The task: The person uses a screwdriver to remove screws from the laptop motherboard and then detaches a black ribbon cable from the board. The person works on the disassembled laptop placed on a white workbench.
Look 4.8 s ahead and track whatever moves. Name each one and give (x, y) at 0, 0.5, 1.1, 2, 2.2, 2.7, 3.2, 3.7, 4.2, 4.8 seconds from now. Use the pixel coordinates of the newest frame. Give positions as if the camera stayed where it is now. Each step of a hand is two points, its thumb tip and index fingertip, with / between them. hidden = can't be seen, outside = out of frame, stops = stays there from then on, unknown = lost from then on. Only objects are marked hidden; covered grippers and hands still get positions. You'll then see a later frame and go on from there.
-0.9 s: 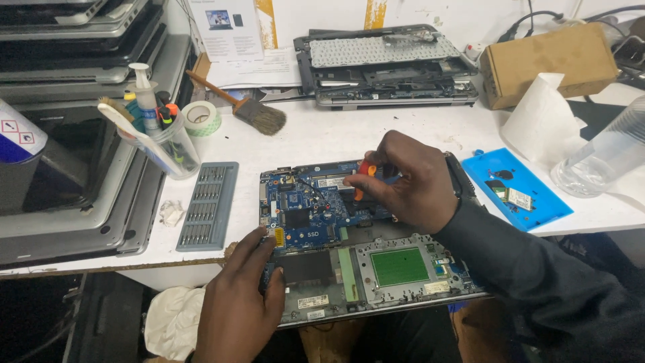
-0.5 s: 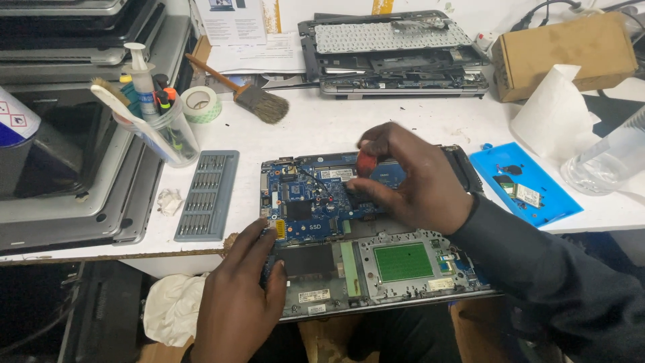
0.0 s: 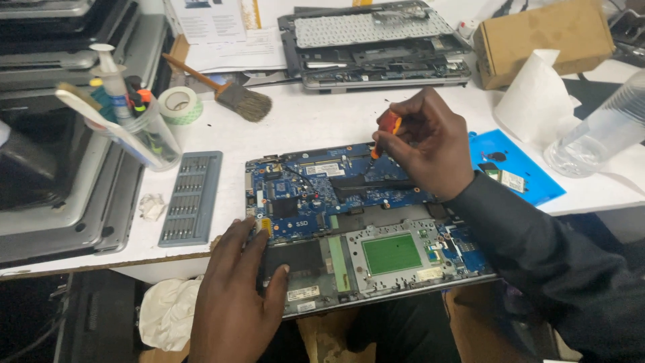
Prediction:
red and orange screwdriver: (384, 132) (381, 135) (371, 136) (374, 139) (364, 138) (380, 135) (381, 135) (371, 137) (373, 134) (378, 132)
left hand: (283, 268)/(266, 231) (344, 316)/(328, 264) (342, 319)/(329, 263) stops
right hand: (376, 135)/(396, 122) (374, 135)/(391, 119) (364, 136)/(374, 122) (360, 141)/(377, 130) (370, 134)/(369, 124) (364, 143)/(385, 130) (368, 132)/(397, 127) (371, 132)/(376, 128) (359, 146)/(379, 124) (369, 138)/(380, 124)

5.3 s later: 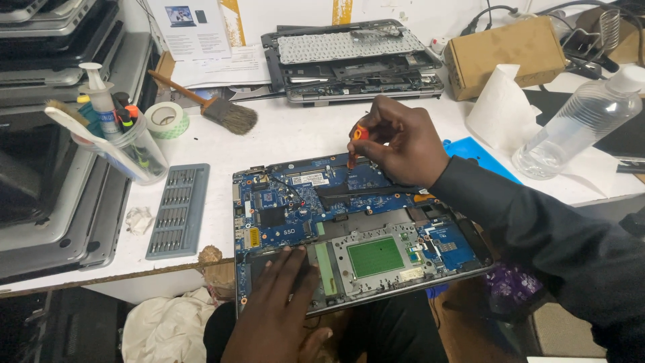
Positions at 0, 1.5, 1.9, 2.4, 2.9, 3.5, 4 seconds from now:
red and orange screwdriver: (357, 144) (533, 212) (490, 124) (423, 46) (426, 87) (432, 168) (377, 185)
small narrow metal laptop bracket: hidden hidden hidden hidden (412, 63) (383, 181) (336, 266)
left hand: (329, 329)/(317, 271) (403, 226)/(420, 190) (383, 139)/(395, 109) (357, 100)/(359, 81) (352, 134)/(353, 109) (365, 160)/(397, 180) (301, 241)/(330, 240)
right hand: (350, 146)/(371, 134) (507, 213)/(497, 206) (475, 133)/(469, 122) (408, 58)/(425, 57) (426, 60)/(433, 69) (402, 188)/(404, 193) (379, 200)/(373, 183)

